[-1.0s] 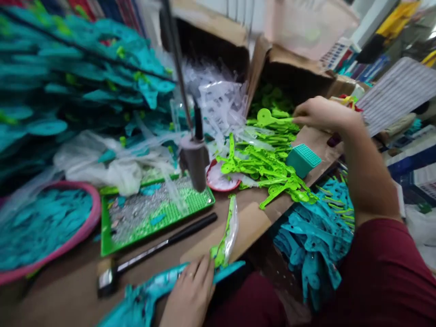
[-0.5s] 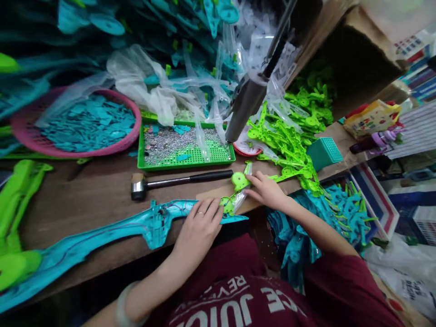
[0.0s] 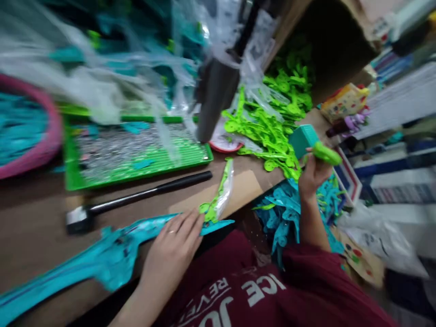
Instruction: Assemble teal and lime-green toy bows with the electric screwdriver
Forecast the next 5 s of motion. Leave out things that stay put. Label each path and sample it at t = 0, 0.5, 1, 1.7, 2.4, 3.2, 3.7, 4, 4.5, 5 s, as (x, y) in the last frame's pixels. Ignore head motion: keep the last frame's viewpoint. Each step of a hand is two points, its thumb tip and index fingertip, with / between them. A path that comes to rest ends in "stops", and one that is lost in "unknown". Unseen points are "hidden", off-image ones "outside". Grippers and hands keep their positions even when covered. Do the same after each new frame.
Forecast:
lime-green bow limb cover with round disc: (323, 153) (277, 175) (239, 182) (219, 193) (219, 193) (221, 191) (221, 189) (222, 189) (225, 188) (226, 186)
left hand: (203, 230)/(207, 215) (206, 230)/(208, 215) (200, 231)/(207, 217) (199, 229)/(205, 221) (198, 230)/(202, 222) (196, 229)/(202, 217) (192, 231)/(207, 216) (189, 233)/(214, 215) (209, 230)/(223, 212) (207, 232)/(222, 216)
right hand: (313, 153)/(308, 141) (263, 194)/(271, 164) (231, 198)/(224, 182) (204, 226)/(207, 210) (206, 225)/(213, 215) (205, 223)/(210, 214) (211, 222)/(217, 216) (225, 202)/(221, 196) (225, 215)/(220, 208) (231, 158)/(233, 163)

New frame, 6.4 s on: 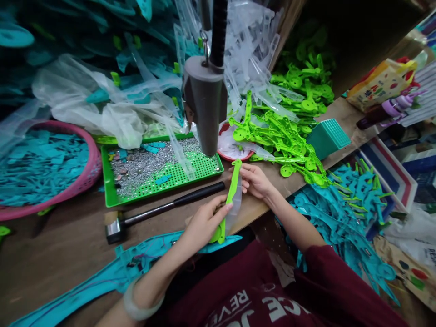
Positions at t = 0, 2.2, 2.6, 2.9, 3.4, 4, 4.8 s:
lime-green bow limb cover with round disc: (230, 195) (234, 199) (235, 203) (230, 204) (231, 202) (230, 201) (222, 206)
lime-green limb half with clear blade: (234, 202) (237, 204) (238, 208) (233, 209) (235, 205) (234, 208) (227, 209)
grey electric screwdriver: (206, 104) (206, 104) (206, 104) (206, 104) (206, 104) (206, 104) (245, 108)
left hand: (232, 205)/(235, 198) (233, 210)/(232, 213) (219, 234)/(220, 215) (217, 230)/(215, 218) (217, 229)/(215, 219) (216, 230)/(213, 220) (175, 156)/(183, 162)
right hand: (239, 170)/(232, 172) (243, 170)/(237, 178) (238, 194)/(235, 195) (231, 202)/(233, 200) (219, 216)/(226, 211) (213, 241)/(226, 217) (217, 137)/(218, 121)

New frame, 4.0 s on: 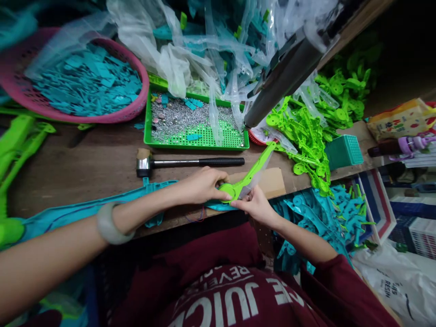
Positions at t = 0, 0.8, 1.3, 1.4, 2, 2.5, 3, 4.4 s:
grey electric screwdriver: (287, 73) (312, 83) (332, 125) (316, 108) (253, 90) (337, 101) (303, 133) (251, 85)
left hand: (230, 197)/(227, 190) (214, 120)/(217, 129) (236, 142)/(237, 135) (224, 142)/(225, 132) (233, 216)/(240, 202) (218, 219)/(234, 205) (221, 219)/(234, 205) (226, 210)/(237, 197)
right hand: (227, 205)/(238, 191) (275, 110)/(274, 98) (288, 129)/(292, 122) (275, 114)/(281, 108) (230, 94)/(237, 92) (290, 113)/(292, 104) (279, 136)/(284, 134) (228, 93)/(234, 90)

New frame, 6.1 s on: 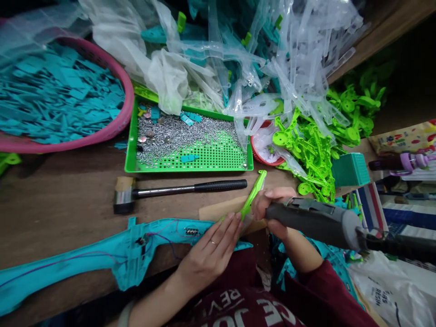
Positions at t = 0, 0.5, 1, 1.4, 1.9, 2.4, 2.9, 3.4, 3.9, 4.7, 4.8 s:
grey electric screwdriver: (315, 223) (337, 142) (263, 109) hidden (300, 317) hidden hidden hidden hidden hidden hidden
teal toy bow body with wiring: (132, 253) (132, 253) (132, 253) (132, 253) (132, 253) (132, 253) (121, 274) (142, 252) (138, 264) (135, 258) (138, 253)
left hand: (230, 244)/(242, 225) (232, 241)/(243, 222) (230, 242)/(239, 225) (227, 241)/(237, 226) (229, 241)/(237, 226) (235, 243)/(241, 226) (88, 302)/(93, 291) (111, 262)/(116, 241) (132, 301)/(137, 305) (197, 258)/(202, 258) (199, 261)/(207, 255)
right hand: (268, 224)/(271, 197) (270, 166)/(261, 143) (227, 119)/(236, 110) (290, 238)/(291, 199) (240, 274)/(241, 243) (280, 275)/(253, 240) (156, 277)/(145, 272) (141, 233)/(134, 238) (140, 252)/(128, 265) (210, 245)/(202, 238) (211, 250)/(211, 246)

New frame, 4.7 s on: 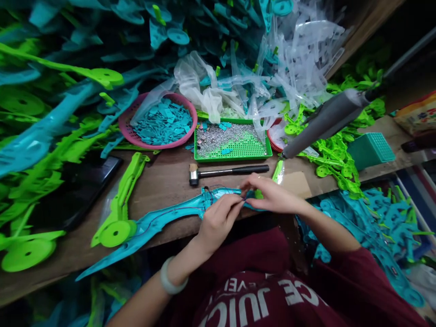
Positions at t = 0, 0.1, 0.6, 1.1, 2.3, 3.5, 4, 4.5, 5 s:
teal toy bow body with wiring: (206, 203) (206, 201) (207, 212) (205, 211) (208, 211) (211, 205) (210, 205) (213, 200) (212, 199)
left hand: (241, 204)/(244, 203) (242, 206)/(246, 204) (246, 193)/(240, 195) (246, 191)/(242, 192) (245, 189)/(250, 188) (246, 220)/(250, 214) (202, 206)/(187, 197) (221, 211)/(218, 203) (220, 208)/(219, 200)
right hand: (248, 199)/(242, 193) (248, 202)/(248, 200) (256, 202)/(251, 200) (251, 197)/(252, 202) (258, 206)/(250, 201) (223, 198)/(225, 204) (214, 201)/(210, 207) (219, 189)/(217, 193) (217, 192)/(220, 195)

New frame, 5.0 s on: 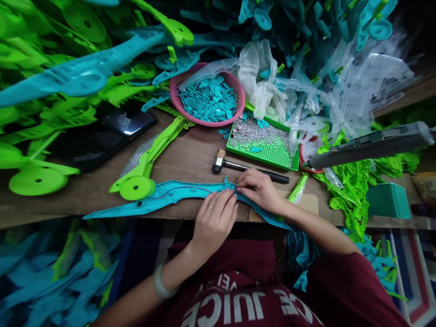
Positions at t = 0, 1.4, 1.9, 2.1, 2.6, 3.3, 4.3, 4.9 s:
left hand: (234, 205)/(238, 197) (235, 208)/(247, 195) (240, 203)/(243, 194) (238, 199)/(239, 195) (240, 208)/(243, 202) (235, 208)/(235, 208) (244, 213)/(249, 199) (242, 215)/(243, 205)
right hand: (238, 188)/(239, 192) (255, 193)/(250, 197) (256, 200)/(251, 201) (249, 203)/(245, 204) (248, 208)/(243, 204) (250, 200)/(245, 198) (261, 204)/(257, 200) (254, 201)/(252, 204)

